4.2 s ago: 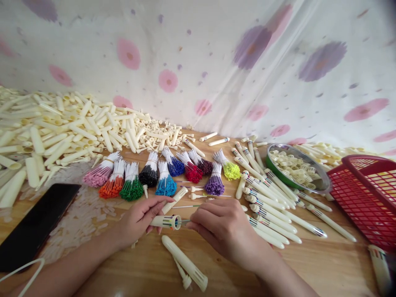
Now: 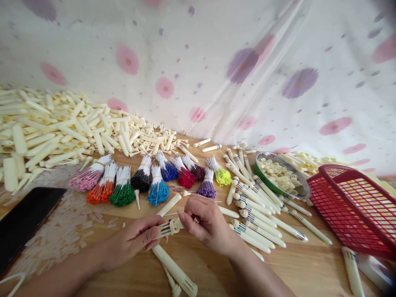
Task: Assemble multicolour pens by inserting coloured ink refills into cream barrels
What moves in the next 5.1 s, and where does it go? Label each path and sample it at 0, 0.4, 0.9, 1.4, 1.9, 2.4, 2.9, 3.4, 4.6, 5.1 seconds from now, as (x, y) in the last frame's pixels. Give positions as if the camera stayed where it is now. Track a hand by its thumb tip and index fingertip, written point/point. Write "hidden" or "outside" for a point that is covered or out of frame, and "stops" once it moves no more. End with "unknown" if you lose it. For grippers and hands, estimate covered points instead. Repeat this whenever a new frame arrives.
cream pen barrel filled with refills: (163, 230) (164, 231) (163, 229) (160, 229) (160, 232) (159, 231) (159, 231) (160, 221) (166, 203) (168, 208)
cream plunger cap: (179, 224) (181, 223) (180, 223) (190, 228) (182, 237) (174, 235) (174, 235) (174, 216) (178, 185) (176, 188)
left hand: (160, 229)/(166, 238) (160, 230)/(168, 239) (160, 229)/(166, 237) (159, 234)/(165, 225) (158, 234)/(164, 227) (160, 235)/(164, 228) (159, 236)/(164, 227) (161, 225)/(164, 222) (160, 209)/(157, 222) (168, 216)/(171, 216)
right hand: (181, 213)/(195, 227) (183, 211)/(198, 227) (180, 211)/(192, 227) (192, 218)/(209, 234) (187, 231)/(207, 245) (181, 228)/(195, 244) (179, 226)/(193, 244) (173, 205)/(182, 220) (196, 180)/(186, 191) (174, 196)/(166, 196)

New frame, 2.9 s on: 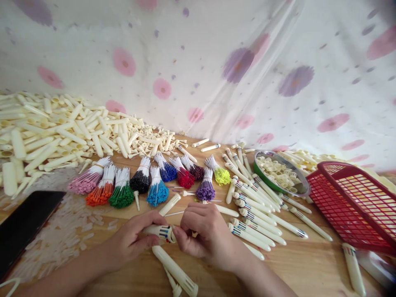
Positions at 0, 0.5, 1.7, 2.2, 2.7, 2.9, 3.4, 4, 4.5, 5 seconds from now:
cream pen barrel filled with refills: (158, 232) (159, 222) (165, 204) (167, 209) (171, 219) (168, 211) (165, 213) (166, 213) (170, 216) (166, 210)
cream plunger cap: (173, 235) (173, 217) (177, 186) (175, 189) (181, 197) (178, 186) (174, 185) (177, 186) (184, 192) (177, 188)
left hand: (158, 236)/(163, 227) (160, 226)/(163, 223) (159, 210)/(157, 223) (167, 217)/(171, 217) (170, 222)/(173, 227) (164, 211)/(170, 224) (164, 209)/(164, 227) (166, 211)/(167, 227) (166, 213)/(164, 234) (162, 218)/(158, 232)
right hand: (178, 226)/(191, 243) (172, 205)/(181, 220) (195, 180)/(185, 192) (173, 196)/(164, 196) (184, 184)/(174, 195) (189, 180)/(167, 192) (173, 197)/(164, 192) (179, 191)/(166, 192) (190, 178)/(166, 193) (187, 188)/(164, 197)

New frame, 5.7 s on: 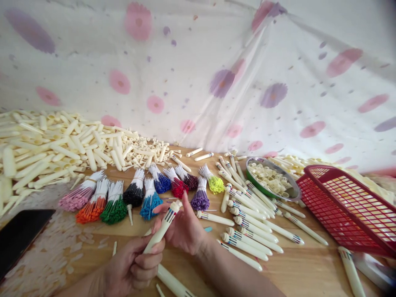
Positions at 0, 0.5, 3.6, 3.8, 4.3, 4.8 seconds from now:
cream slotted pen barrel: hidden hidden (51, 206) (47, 218) (64, 220) (55, 211)
left hand: (157, 235)/(150, 253) (157, 236)/(151, 253) (58, 194)/(72, 199) (47, 196)/(62, 195) (56, 202)/(66, 199) (61, 201)/(70, 201)
right hand: (183, 191)/(157, 212) (181, 192)/(161, 219) (104, 197)/(102, 197) (86, 194)/(83, 192) (79, 200)/(81, 199) (66, 231)/(70, 232)

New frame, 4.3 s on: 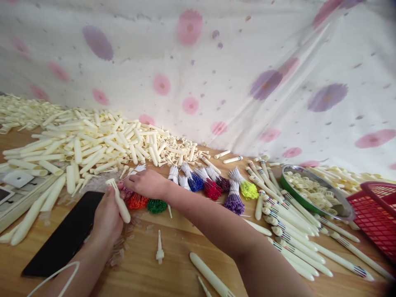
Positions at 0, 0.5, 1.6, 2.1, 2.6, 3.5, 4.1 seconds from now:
cream slotted pen barrel: (120, 203) (114, 194) (166, 216) stops
pink ink refill: hidden (124, 198) (192, 206) (193, 206) (193, 204) (188, 208) (178, 210)
left hand: (113, 187)/(122, 185) (116, 187)/(124, 188) (170, 218)/(175, 208) (171, 220)/(176, 203) (171, 220)/(176, 204) (171, 220)/(177, 203) (170, 217)/(175, 202)
right hand: (129, 187)/(129, 187) (125, 213)/(125, 214) (205, 207)/(204, 204) (209, 202)/(210, 199) (207, 201)/(208, 198) (193, 206)/(193, 206) (181, 211)/(179, 211)

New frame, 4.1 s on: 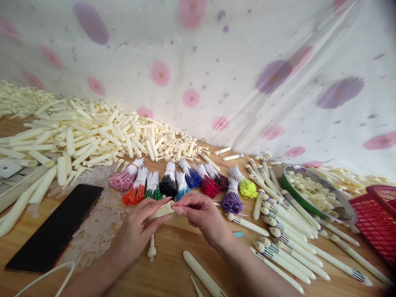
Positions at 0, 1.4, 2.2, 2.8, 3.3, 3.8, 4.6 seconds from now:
cream slotted pen barrel: (161, 211) (153, 201) (118, 207) (136, 204) (150, 202) (163, 214) (169, 222)
orange ink refill: hidden hidden (130, 197) (150, 191) (173, 218) (186, 214) (192, 210)
orange ink refill: hidden hidden hidden hidden (171, 217) (180, 210) (180, 210)
left hand: (164, 214)/(170, 198) (156, 204)/(159, 199) (120, 184)/(121, 191) unknown
right hand: (174, 209)/(173, 208) (180, 203)/(174, 197) (132, 200)/(133, 198) (162, 194)/(159, 191) (187, 205)/(186, 206) (205, 197)/(204, 196) (206, 200)/(205, 198)

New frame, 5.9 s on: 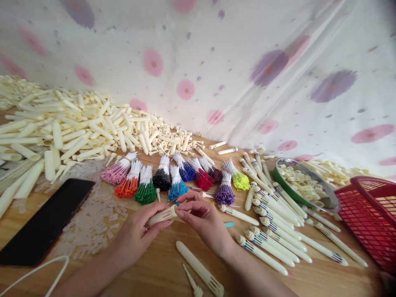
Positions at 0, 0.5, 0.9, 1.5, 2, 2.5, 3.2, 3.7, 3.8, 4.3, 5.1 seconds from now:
cream slotted pen barrel: (162, 217) (166, 223) (165, 223) (158, 210) (123, 205) (125, 207) (167, 216) (166, 215) (167, 215) (164, 213) (162, 220)
orange ink refill: (174, 211) (173, 222) (171, 221) (165, 208) (118, 185) (122, 185) (172, 212) (171, 211) (171, 211) (169, 208) hidden
green ink refill: hidden hidden hidden hidden (138, 195) (145, 206) (197, 199) (192, 201) (190, 202) (179, 206) (172, 224)
left hand: (167, 220)/(170, 211) (175, 227)/(177, 228) (171, 226)/(174, 222) (164, 213)/(161, 213) (129, 180)/(127, 190) (133, 184)/(128, 195) (167, 218)/(169, 214) (167, 218)/(170, 214) (168, 218)/(170, 214) (164, 217)/(168, 212) (152, 215)/(156, 218)
right hand: (176, 211)/(174, 212) (178, 220)/(177, 220) (176, 218)/(176, 222) (181, 204)/(177, 207) (140, 198)/(137, 194) (150, 232)/(143, 230) (214, 186)/(217, 186) (205, 191)/(207, 192) (203, 193)/(205, 193) (184, 203)/(179, 207) (189, 223)/(179, 223)

